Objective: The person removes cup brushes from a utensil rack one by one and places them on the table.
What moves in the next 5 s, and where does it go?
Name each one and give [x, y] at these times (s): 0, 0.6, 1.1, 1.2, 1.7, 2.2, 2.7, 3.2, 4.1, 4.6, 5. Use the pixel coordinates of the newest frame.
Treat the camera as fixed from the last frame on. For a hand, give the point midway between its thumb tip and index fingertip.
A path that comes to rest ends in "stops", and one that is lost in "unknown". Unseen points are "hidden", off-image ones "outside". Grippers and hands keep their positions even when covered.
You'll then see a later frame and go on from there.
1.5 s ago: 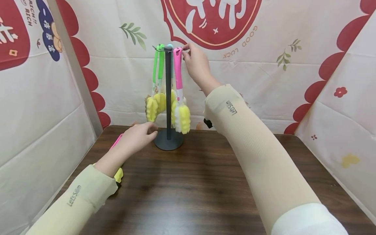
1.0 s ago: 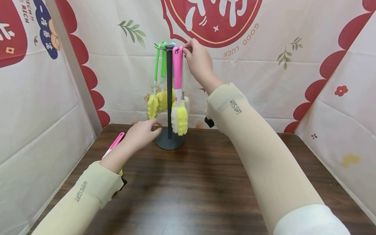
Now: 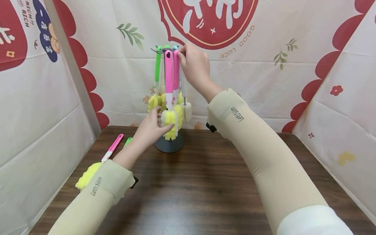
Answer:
pink-handled sponge cup brush: [169, 95] [163, 97] [163, 97] [163, 97] [163, 97] [162, 95] [162, 94] [159, 96] [159, 94] [152, 101] [151, 107]
left hand: [173, 115] [172, 116] [171, 118] [171, 119] [170, 119] [169, 118] [169, 117] [166, 120] [164, 119] [158, 125] [155, 130]
right hand: [184, 54] [179, 54] [176, 50] stops

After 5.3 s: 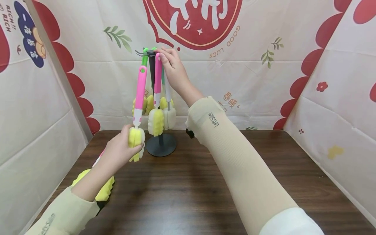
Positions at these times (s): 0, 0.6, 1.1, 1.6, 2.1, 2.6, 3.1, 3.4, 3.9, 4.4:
pink-handled sponge cup brush: [138, 114] [135, 122] [133, 130] [127, 135] [125, 142] [124, 148] [124, 154] [123, 156] [124, 159] [125, 159]
left hand: [143, 136] [139, 141] [136, 149] [132, 154] [129, 160] [128, 165] [127, 169] stops

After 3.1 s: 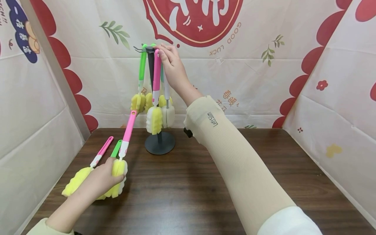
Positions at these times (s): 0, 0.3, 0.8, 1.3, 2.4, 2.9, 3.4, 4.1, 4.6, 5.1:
pink-handled sponge cup brush: [122, 153] [121, 156] [122, 159] [123, 160] [126, 165] [125, 170] [124, 170] [125, 171] [125, 171] [114, 182]
left hand: [125, 168] [124, 170] [125, 171] [126, 170] [128, 176] [128, 178] [128, 179] [128, 179] [129, 176] [130, 173]

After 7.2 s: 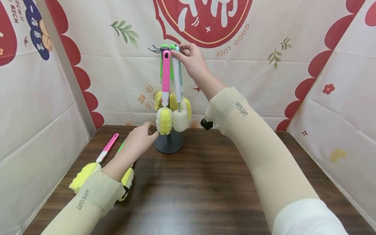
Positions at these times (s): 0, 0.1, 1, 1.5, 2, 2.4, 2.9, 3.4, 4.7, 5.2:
pink-handled sponge cup brush: [166, 93] [166, 93] [174, 92] [184, 94] [188, 96] [191, 96] [192, 97] [194, 95] [185, 102] [173, 106]
dark gray utensil rack: [167, 102] [169, 102] [180, 103] [188, 104] [189, 105] stops
left hand: [162, 128] [162, 128] [173, 123] [184, 120] [188, 119] [192, 121] [196, 120] [195, 119] [187, 127] [178, 133]
right hand: [181, 50] [181, 50] [194, 48] [206, 50] [208, 48] [204, 50] [205, 51] [208, 50] stops

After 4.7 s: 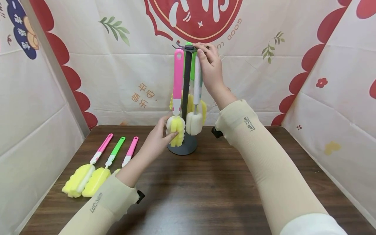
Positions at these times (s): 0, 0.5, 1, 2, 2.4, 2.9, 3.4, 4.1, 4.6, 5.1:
pink-handled sponge cup brush: [177, 99] [166, 104] [159, 113] [148, 135] [146, 144] [143, 154] [142, 159] [140, 163] [140, 167] [141, 168]
left hand: [181, 125] [172, 131] [165, 139] [152, 159] [149, 166] [146, 170] [143, 173] [140, 174] [140, 177] [143, 175]

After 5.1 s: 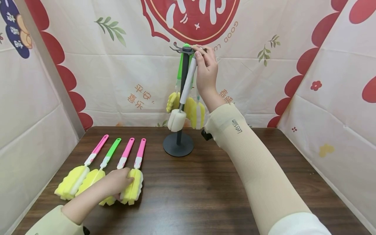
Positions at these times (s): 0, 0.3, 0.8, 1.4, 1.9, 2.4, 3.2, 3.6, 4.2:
left hand: [138, 177] [139, 178] [140, 174] [139, 171] [137, 170] [149, 161] [168, 129] [173, 112] [173, 89]
right hand: [200, 49] [200, 49] [200, 49] [199, 49] [198, 48] [203, 49] [212, 61] [214, 74] [214, 89]

